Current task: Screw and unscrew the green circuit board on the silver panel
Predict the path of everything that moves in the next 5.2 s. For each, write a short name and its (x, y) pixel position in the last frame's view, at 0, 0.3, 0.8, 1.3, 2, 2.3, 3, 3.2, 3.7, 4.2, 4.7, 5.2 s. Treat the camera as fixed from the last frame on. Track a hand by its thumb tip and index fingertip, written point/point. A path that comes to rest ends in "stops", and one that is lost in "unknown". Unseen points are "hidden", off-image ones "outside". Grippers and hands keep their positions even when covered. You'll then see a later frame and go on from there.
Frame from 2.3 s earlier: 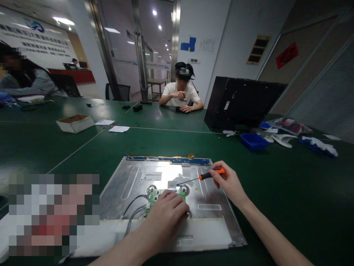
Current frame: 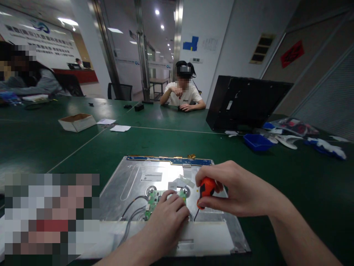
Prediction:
orange and black screwdriver: (205, 194) (205, 195) (201, 194) (198, 199) stops
right hand: (201, 204)/(202, 193) (201, 205)/(202, 194) (202, 199)/(200, 192) (200, 204)/(200, 203) (200, 207)/(201, 206) (201, 206)/(201, 206) (199, 206)/(201, 205) (200, 206)/(201, 206) (200, 207)/(200, 205) (196, 207)/(199, 205) (195, 207)/(197, 206) (192, 205)/(197, 203)

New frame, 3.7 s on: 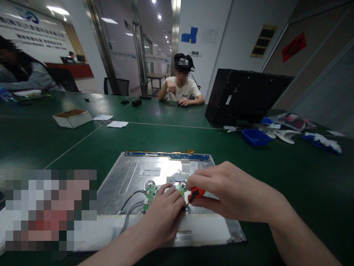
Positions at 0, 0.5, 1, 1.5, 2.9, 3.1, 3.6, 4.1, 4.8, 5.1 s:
right hand: (197, 200)/(197, 198) (193, 200)/(196, 198) (192, 200)/(194, 199) (189, 198)/(194, 196) (192, 199)/(196, 199) (202, 204)/(200, 201) (201, 199)/(198, 199) (200, 199)/(199, 200) (196, 201)/(197, 199) (197, 197)/(198, 198)

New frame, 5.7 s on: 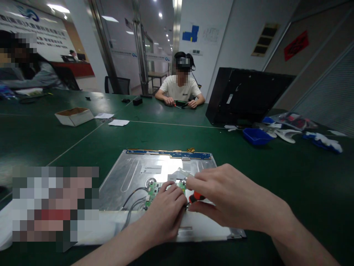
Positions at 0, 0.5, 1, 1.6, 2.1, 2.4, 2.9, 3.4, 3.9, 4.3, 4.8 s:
right hand: (194, 203)/(198, 200) (197, 202)/(196, 198) (200, 202)/(199, 199) (199, 197)/(197, 198) (191, 194)/(194, 194) (196, 196)/(195, 196) (197, 197)/(195, 196) (195, 196)/(194, 197) (189, 198)/(193, 197) (194, 197)/(196, 199) (190, 194)/(194, 196)

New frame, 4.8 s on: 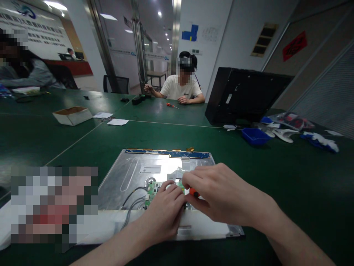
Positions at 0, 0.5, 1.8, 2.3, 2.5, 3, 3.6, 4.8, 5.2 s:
right hand: (190, 194)/(193, 195) (192, 193)/(193, 193) (196, 197)/(194, 193) (196, 201)/(194, 193) (188, 194)/(193, 189) (186, 189)/(192, 190) (195, 196)/(193, 193) (195, 195)/(195, 195) (194, 200)/(193, 199)

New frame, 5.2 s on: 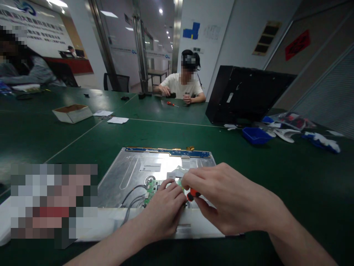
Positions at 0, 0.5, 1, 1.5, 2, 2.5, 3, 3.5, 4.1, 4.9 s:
right hand: (194, 199)/(192, 198) (188, 199)/(190, 191) (192, 194)/(193, 195) (195, 202)/(192, 197) (191, 197)/(196, 195) (195, 195)/(195, 196) (195, 199)/(193, 195) (191, 197)/(196, 195) (195, 196)/(192, 193) (191, 196)/(193, 190)

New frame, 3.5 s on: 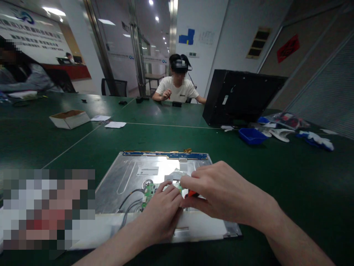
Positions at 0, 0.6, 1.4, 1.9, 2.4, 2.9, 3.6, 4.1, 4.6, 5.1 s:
orange and black screwdriver: (191, 194) (189, 194) (190, 193) (189, 191) (189, 192) (190, 190) (189, 191) (190, 189) (194, 187) (210, 171)
left hand: (181, 209)/(189, 203) (181, 210)/(187, 204) (181, 210)/(190, 202) (181, 210)/(188, 203) (182, 207)/(188, 202) (182, 207)/(188, 201) (178, 213)/(186, 202) (177, 214)/(188, 202) (181, 208)/(187, 203) (183, 213)/(186, 190)
right hand: (186, 198)/(191, 195) (190, 196)/(188, 194) (186, 197)/(188, 191) (189, 194)/(187, 192) (189, 195)/(187, 192) (187, 195)/(189, 193) (188, 194)/(188, 192) (186, 191)/(185, 188) (190, 191)/(193, 186) (199, 174)/(204, 170)

